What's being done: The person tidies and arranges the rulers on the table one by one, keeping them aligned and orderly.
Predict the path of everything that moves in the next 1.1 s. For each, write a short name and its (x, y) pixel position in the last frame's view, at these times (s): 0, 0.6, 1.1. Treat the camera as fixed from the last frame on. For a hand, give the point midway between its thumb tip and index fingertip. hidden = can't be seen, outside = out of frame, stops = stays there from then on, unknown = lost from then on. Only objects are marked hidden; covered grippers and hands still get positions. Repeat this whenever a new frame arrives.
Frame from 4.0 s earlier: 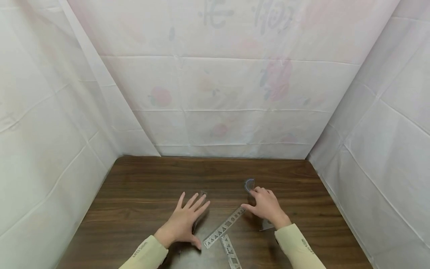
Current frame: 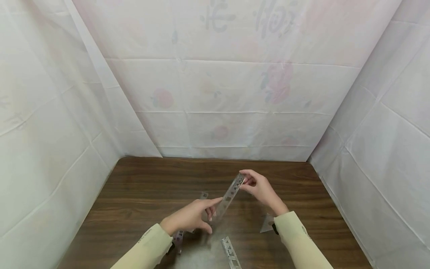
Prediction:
long stencil ruler with triangle and circle cutouts: (228, 198) (220, 179) (206, 167)
left hand: (213, 216) (208, 199) (196, 186)
right hand: (234, 180) (223, 172) (208, 174)

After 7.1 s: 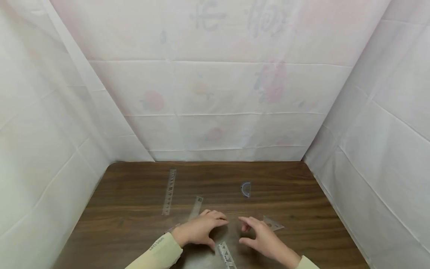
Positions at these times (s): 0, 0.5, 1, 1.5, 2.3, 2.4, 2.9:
stencil ruler with mixed shape cutouts: (230, 262) (230, 262) (228, 261) (230, 260) (232, 235) (231, 229) (227, 203)
left hand: (217, 237) (217, 247) (216, 252) (213, 250) (209, 226) (208, 221) (205, 195)
right hand: (232, 232) (233, 257) (232, 267) (234, 267) (236, 247) (236, 241) (233, 215)

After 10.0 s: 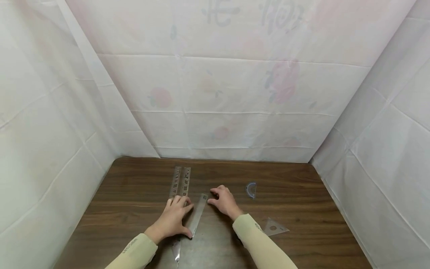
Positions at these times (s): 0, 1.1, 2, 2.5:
short clear straight ruler: (198, 215) (200, 214) (206, 194) (205, 182)
left hand: (187, 221) (191, 223) (199, 203) (198, 190)
right hand: (203, 196) (202, 200) (208, 175) (203, 175)

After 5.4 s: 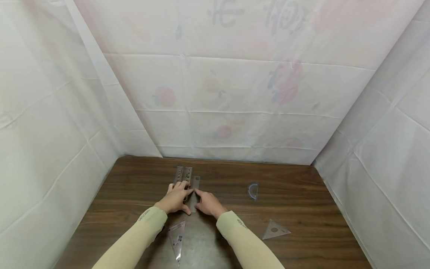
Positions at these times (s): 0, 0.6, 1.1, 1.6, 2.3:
left hand: (187, 202) (186, 202) (185, 202) (182, 198) (171, 196)
right hand: (188, 198) (187, 198) (187, 198) (188, 195) (189, 187)

